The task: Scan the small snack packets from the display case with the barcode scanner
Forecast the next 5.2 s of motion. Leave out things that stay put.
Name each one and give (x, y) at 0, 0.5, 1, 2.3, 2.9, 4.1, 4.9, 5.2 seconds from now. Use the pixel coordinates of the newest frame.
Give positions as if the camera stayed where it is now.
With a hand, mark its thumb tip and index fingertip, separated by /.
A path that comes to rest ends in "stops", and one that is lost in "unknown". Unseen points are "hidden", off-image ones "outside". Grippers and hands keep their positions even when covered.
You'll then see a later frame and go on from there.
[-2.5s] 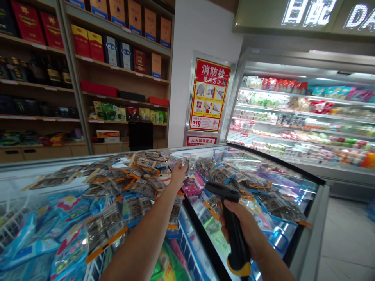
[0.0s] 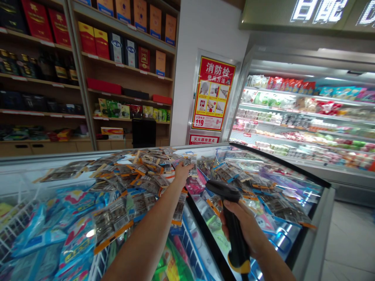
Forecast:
black and yellow barcode scanner: (232, 217) (232, 216) (228, 206) (272, 199) (310, 212) (250, 202) stops
small clear snack packet: (190, 165) (190, 165) (191, 165) (208, 168) (230, 184) hidden hidden hidden
orange-edged dark snack packet: (215, 205) (215, 205) (215, 205) (215, 205) (238, 211) (189, 193) (197, 188) (197, 188)
blue-edged dark snack packet: hidden hidden hidden (163, 241) (163, 241) (163, 241) (158, 239) (146, 228)
left hand: (195, 164)/(191, 162) (196, 166)/(193, 163) (195, 165)/(191, 163) (204, 167)/(205, 164) (248, 211)/(233, 183) (191, 184)/(194, 175) (187, 258)/(194, 218) (174, 207)/(190, 195)
right hand: (224, 198)/(222, 210) (223, 200)/(220, 210) (220, 192)/(217, 201) (264, 183)/(266, 191) (299, 192)/(303, 201) (242, 187)/(244, 195) stops

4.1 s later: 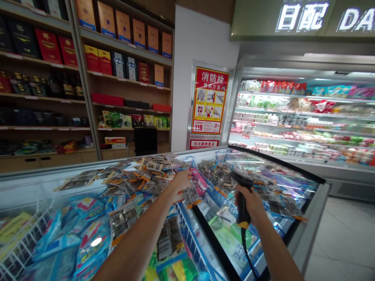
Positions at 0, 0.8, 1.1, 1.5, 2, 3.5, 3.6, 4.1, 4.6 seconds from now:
black and yellow barcode scanner: (243, 198) (245, 198) (244, 197) (244, 198) (236, 206) (282, 203) (282, 204) (257, 203) (248, 201)
orange-edged dark snack packet: (190, 194) (197, 189) (197, 189) (196, 185) (195, 171) (224, 179) (225, 179) (216, 184) (216, 184)
blue-edged dark snack packet: (169, 238) (164, 232) (154, 224) stops
left hand: (191, 186)/(194, 177) (190, 249)/(195, 215) (178, 207)/(191, 195) (201, 183)/(202, 183) (192, 166)/(194, 168) unknown
right hand: (236, 185)/(238, 192) (239, 185)/(240, 193) (238, 185)/(239, 191) (237, 186)/(239, 194) (230, 191)/(227, 196) (271, 188)/(276, 195) (271, 188)/(275, 196) (248, 190)/(252, 196) (239, 187)/(242, 196)

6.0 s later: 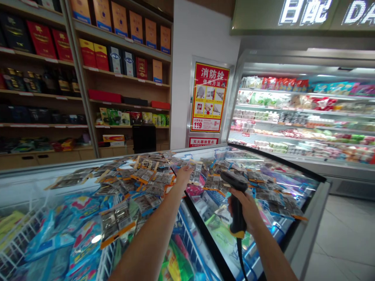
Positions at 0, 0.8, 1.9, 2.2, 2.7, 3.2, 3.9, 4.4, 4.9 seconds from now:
black and yellow barcode scanner: (237, 202) (231, 210) (269, 202) (243, 199) (235, 201) (234, 201) (234, 201) (229, 208) (234, 206)
clear snack packet with orange trim: (195, 173) (193, 169) (218, 180) (214, 181) (214, 181) (214, 181) (214, 181) hidden hidden
clear snack packet with white label: hidden hidden hidden hidden (179, 193) (185, 190) (193, 187) (189, 169) (192, 166)
left hand: (193, 168)/(192, 168) (192, 166)/(191, 166) (212, 174)/(211, 167) (185, 172)/(184, 164) (186, 184)/(185, 183) unknown
right hand: (230, 189)/(229, 196) (224, 194)/(223, 202) (259, 188)/(263, 195) (235, 185)/(238, 193) (227, 187)/(229, 195) (226, 187)/(228, 197) (226, 190)/(229, 198) (224, 192)/(221, 198) (229, 190)/(224, 195)

